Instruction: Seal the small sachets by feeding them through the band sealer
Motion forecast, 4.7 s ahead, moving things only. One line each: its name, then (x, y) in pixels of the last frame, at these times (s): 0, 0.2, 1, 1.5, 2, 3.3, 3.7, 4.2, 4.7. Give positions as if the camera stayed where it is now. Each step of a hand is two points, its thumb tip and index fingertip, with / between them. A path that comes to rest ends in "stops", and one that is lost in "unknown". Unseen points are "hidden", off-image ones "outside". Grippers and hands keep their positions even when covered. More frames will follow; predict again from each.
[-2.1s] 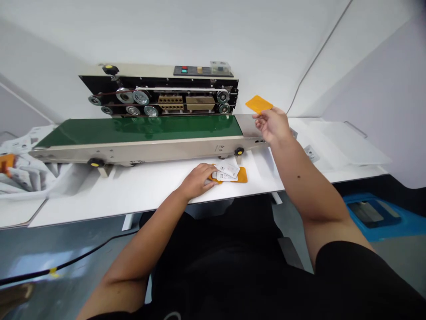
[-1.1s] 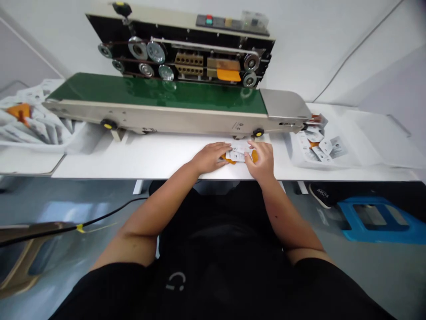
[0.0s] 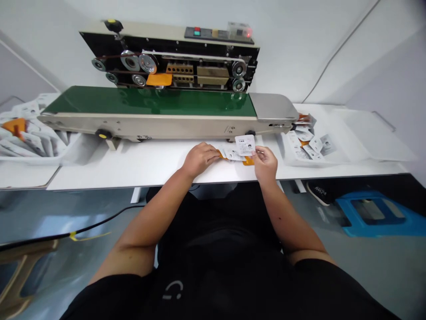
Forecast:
white printed sachet: (245, 145) (265, 110) (224, 83) (224, 83) (224, 83) (224, 83) (224, 83) hidden hidden
orange sachet: (220, 155) (223, 153) (213, 139) (254, 101) (241, 82) (50, 88) stops
white printed sachet: hidden (234, 147) (234, 147) (234, 147) (234, 147) (251, 85) (229, 84) stops
white printed sachet: hidden hidden hidden hidden hidden (225, 151) (220, 149) (248, 109) (239, 83)
left hand: (220, 157)/(222, 156) (220, 157)/(221, 156) (207, 146)/(208, 143) (213, 153)/(214, 141) (213, 154)/(216, 143) (219, 159)/(221, 148) (218, 157)/(217, 141) (221, 163)/(222, 145) (219, 158)/(221, 156)
right hand: (253, 152)/(253, 149) (270, 117)/(271, 116) (223, 143)/(219, 138) (258, 108)/(265, 97) (246, 83)/(249, 80) (253, 85)/(256, 88) (233, 131)/(227, 123) (257, 109)/(254, 111) (253, 76)/(252, 81)

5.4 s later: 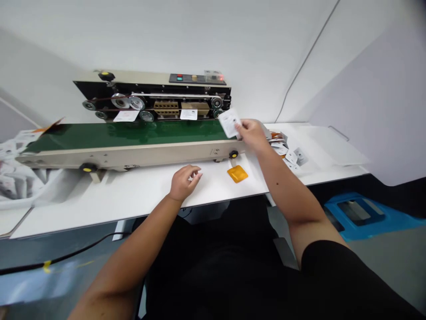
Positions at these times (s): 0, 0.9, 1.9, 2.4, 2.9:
white printed sachet: (230, 123) (201, 115) stops
orange sachet: (238, 173) (235, 174) (214, 161) (150, 145) (70, 125)
left hand: (200, 173)/(200, 171) (204, 176)/(203, 176) (204, 173)/(204, 173) (208, 180)/(208, 177) (206, 180)/(206, 178)
right hand: (233, 125)/(233, 128) (230, 194)/(231, 176) (211, 171)/(214, 171) unknown

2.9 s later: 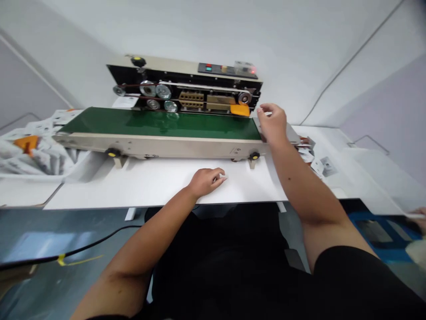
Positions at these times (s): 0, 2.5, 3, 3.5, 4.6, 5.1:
bunch of orange and white sachets: hidden (301, 131) (289, 147) (268, 177) (218, 177) (217, 176)
left hand: (225, 178)/(224, 175) (227, 179)/(224, 183) (226, 180)/(224, 183) (213, 166)/(213, 167) (215, 179)/(217, 168) (212, 176)/(216, 166)
right hand: (257, 111)/(257, 109) (300, 134)/(299, 130) unknown

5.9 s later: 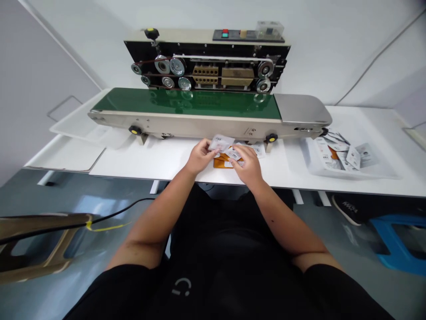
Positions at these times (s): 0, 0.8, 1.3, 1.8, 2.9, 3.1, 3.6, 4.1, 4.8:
white printed sachet: (221, 144) (265, 82) (152, 78) (152, 78) (152, 78) (152, 78) (152, 78) (152, 78) hidden
white printed sachet: (233, 154) (233, 154) (206, 138) (248, 118) (228, 80) stops
orange sachet: hidden (220, 145) (220, 145) (219, 150) (214, 144) (217, 141) (280, 91) (260, 83) (260, 83)
left hand: (219, 149)/(216, 147) (218, 160)/(221, 147) (205, 137)/(205, 137) (226, 157)/(224, 147) (205, 139)/(208, 139) (211, 141)/(209, 142) (223, 153)/(223, 147) (224, 155)/(225, 152) (228, 162)/(231, 153)
right hand: (231, 157)/(229, 150) (276, 88)/(276, 88) (235, 151)/(233, 147) (250, 121)/(250, 119) (238, 154)/(236, 153) (228, 157)/(228, 151) (292, 94)/(293, 87) (282, 80)/(280, 81) (239, 156)/(230, 146)

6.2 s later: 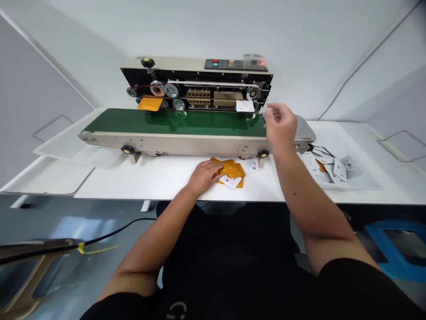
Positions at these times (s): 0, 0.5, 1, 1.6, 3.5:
orange sachet: (230, 167) (222, 171) (230, 168) (223, 172) (250, 107)
right hand: (267, 112)/(264, 108) (233, 169)/(227, 171) (237, 168)/(236, 166) (229, 175)/(226, 173) (268, 109)/(265, 111)

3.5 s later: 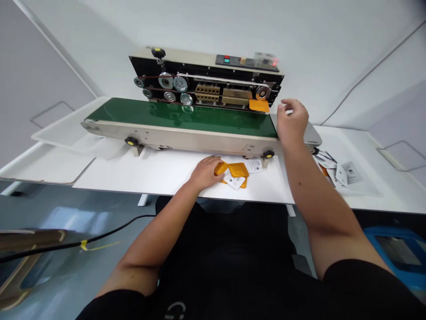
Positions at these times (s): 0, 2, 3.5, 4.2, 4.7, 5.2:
orange sachet: (221, 168) (137, 97) stops
orange sachet: hidden (218, 169) (214, 149) (228, 170) (281, 108) (253, 105)
left hand: (223, 174)/(224, 163) (225, 174)/(226, 163) (207, 150)/(204, 151) (218, 170)/(223, 166) (222, 176)/(228, 164) (222, 178)/(228, 167)

